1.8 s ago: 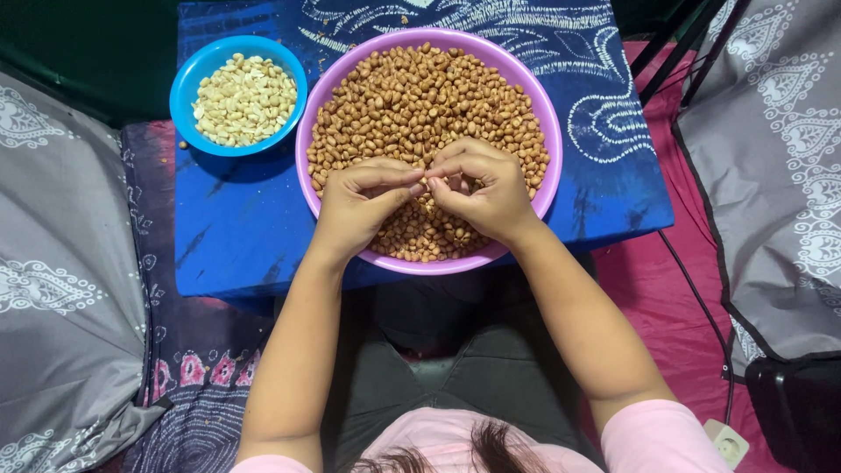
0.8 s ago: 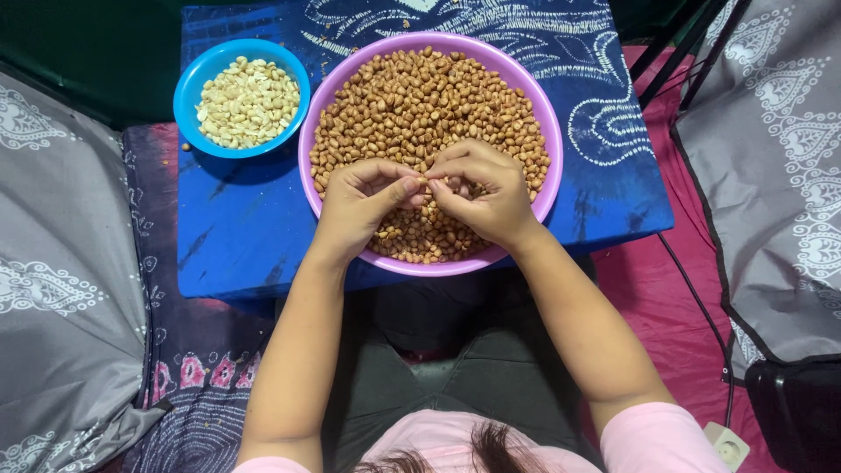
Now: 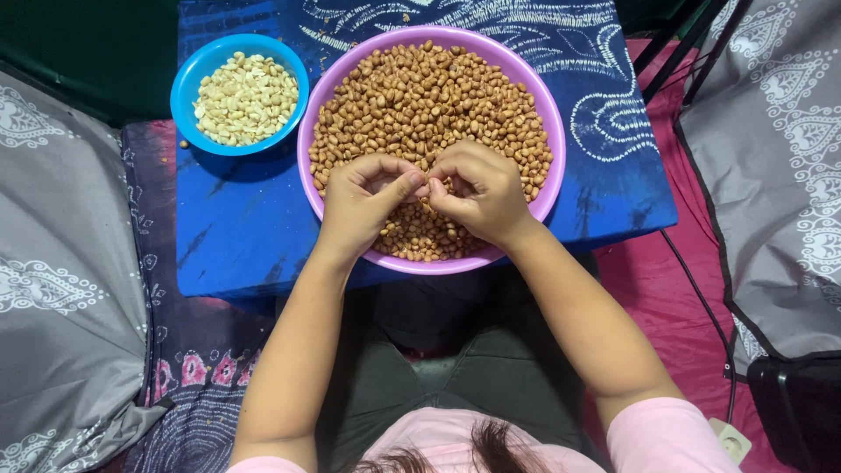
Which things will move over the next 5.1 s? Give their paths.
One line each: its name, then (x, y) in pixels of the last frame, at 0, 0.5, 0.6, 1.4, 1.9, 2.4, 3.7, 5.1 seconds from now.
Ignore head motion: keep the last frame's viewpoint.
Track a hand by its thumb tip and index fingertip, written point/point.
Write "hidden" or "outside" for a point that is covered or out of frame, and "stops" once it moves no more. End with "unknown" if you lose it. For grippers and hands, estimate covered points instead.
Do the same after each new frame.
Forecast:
left hand: (423, 174)/(421, 170) (428, 186)/(425, 164) (424, 186)/(421, 161) (429, 191)/(425, 173) (424, 186)/(421, 170) (428, 191)/(422, 174) (421, 188)/(418, 174) (423, 184)/(422, 169)
right hand: (428, 174)/(431, 179) (431, 171)/(429, 161) (431, 174)/(426, 163) (432, 179)/(426, 170) (433, 173)/(432, 172) (426, 181)/(428, 175) (433, 179)/(434, 176) (435, 175)/(438, 163)

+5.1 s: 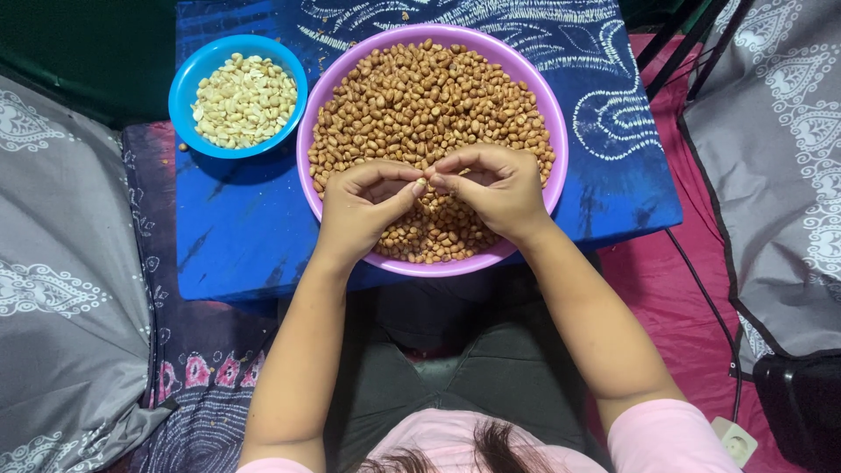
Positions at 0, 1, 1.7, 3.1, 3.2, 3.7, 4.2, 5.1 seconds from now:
right hand: (435, 177)/(438, 165) (427, 181)/(441, 162) (436, 174)/(442, 165) (427, 182)/(427, 161) (429, 181)/(428, 167) (435, 173)/(436, 171) (424, 179)/(432, 184) (429, 175)/(428, 175)

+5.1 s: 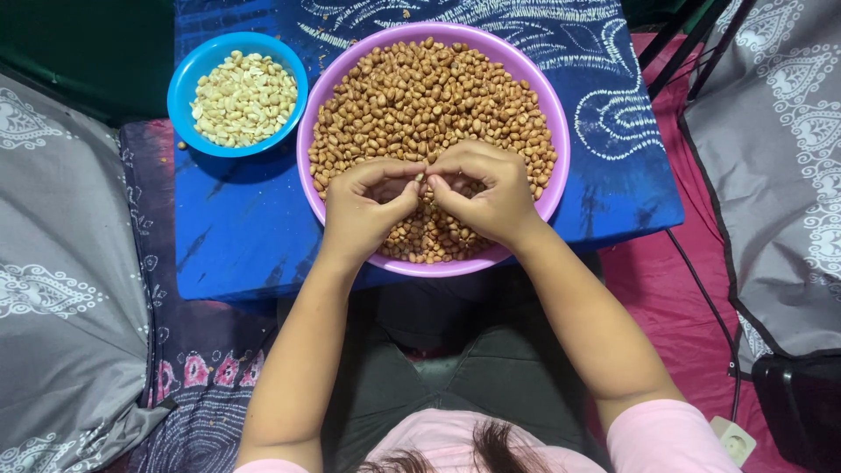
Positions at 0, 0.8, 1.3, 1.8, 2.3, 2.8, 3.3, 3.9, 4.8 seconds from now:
left hand: (419, 184)/(422, 162) (427, 189)/(428, 171) (424, 185)/(426, 161) (426, 187)/(424, 169) (429, 190)/(430, 170) (424, 186)/(423, 167) (426, 189)/(428, 178) (423, 181)/(426, 157) (433, 189)/(430, 177)
right hand: (430, 175)/(429, 175) (428, 182)/(429, 176) (447, 161)/(437, 165) (425, 178)/(428, 177) (432, 178)/(432, 176) (433, 176)/(430, 169) (428, 178)/(430, 177) (446, 164)/(437, 150) (427, 181)/(430, 181)

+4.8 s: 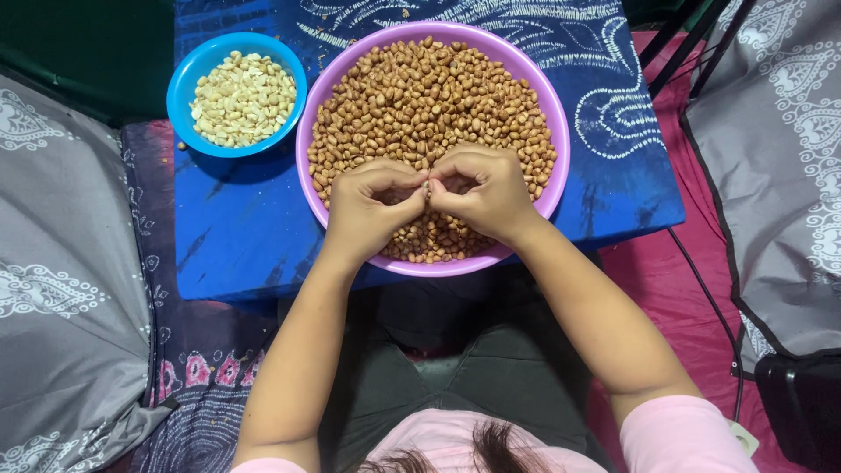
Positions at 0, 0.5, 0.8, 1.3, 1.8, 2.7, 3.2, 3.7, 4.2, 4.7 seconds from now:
left hand: (433, 189)/(429, 177) (416, 182)/(419, 159) (417, 179)/(419, 158) (423, 182)/(418, 161) (424, 184)/(418, 162) (429, 190)/(422, 174) (421, 186)/(419, 172) (426, 193)/(424, 180) (419, 185)/(418, 169) (419, 185)/(417, 169)
right hand: (426, 182)/(429, 182) (444, 165)/(433, 163) (431, 174)/(426, 168) (428, 173)/(426, 167) (429, 174)/(427, 171) (427, 170)/(430, 178) (424, 177)/(424, 177) (426, 176)/(430, 184) (434, 175)/(427, 170) (425, 179)/(427, 175)

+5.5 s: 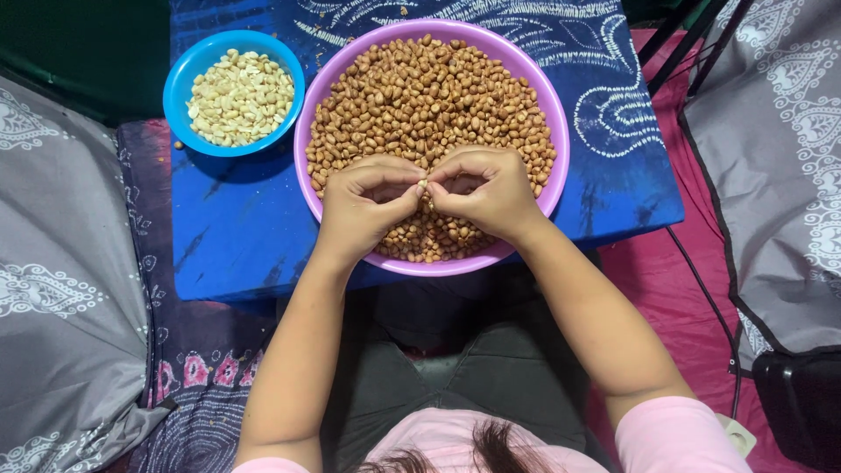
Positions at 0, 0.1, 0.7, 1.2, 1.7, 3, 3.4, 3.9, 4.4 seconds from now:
peanut: (423, 184) (423, 186) (427, 178) (422, 175) (424, 179) hidden (433, 183) (430, 178) (423, 161)
left hand: (424, 188)/(421, 174) (425, 190)/(423, 177) (426, 188)/(425, 171) (425, 185)/(425, 162) (427, 187)/(421, 174) (405, 170)/(406, 157) (422, 192)/(424, 183) (425, 186)/(431, 178) (418, 170)/(414, 153)
right hand: (425, 187)/(428, 183) (425, 188)/(429, 186) (430, 175)/(433, 166) (430, 173)/(424, 162) (426, 180)/(424, 169) (443, 157)/(457, 150) (441, 195)/(435, 179) (435, 184)/(434, 173) (424, 171)/(428, 160)

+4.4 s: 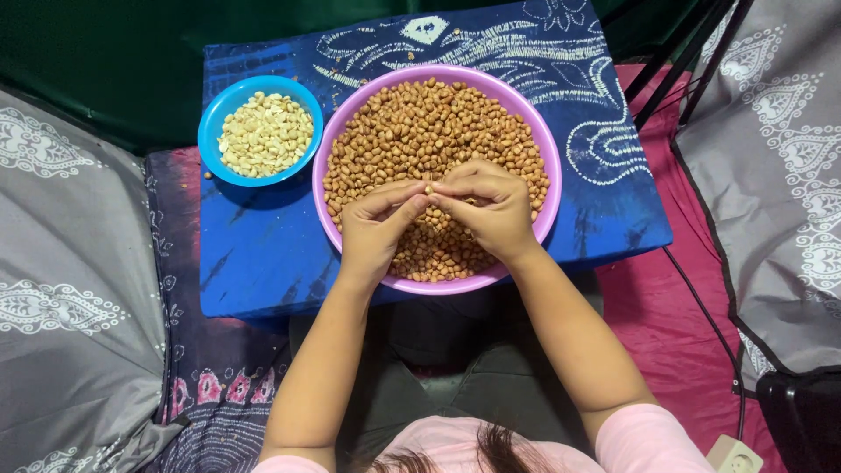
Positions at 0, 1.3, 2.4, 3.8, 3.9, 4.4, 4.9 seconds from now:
peanut: (428, 189) (428, 197) (431, 198) (422, 199) (423, 202) stops
left hand: (424, 197)/(421, 182) (430, 206)/(424, 187) (429, 203)/(428, 186) (424, 205)/(417, 189) (423, 205)/(417, 192) (428, 209)/(427, 199) (427, 210)/(427, 199)
right hand: (430, 197)/(433, 188) (434, 199)/(434, 193) (441, 193)/(439, 188) (432, 201)/(427, 192) (428, 206)/(425, 186) (429, 213)/(450, 203) (428, 212)/(454, 203)

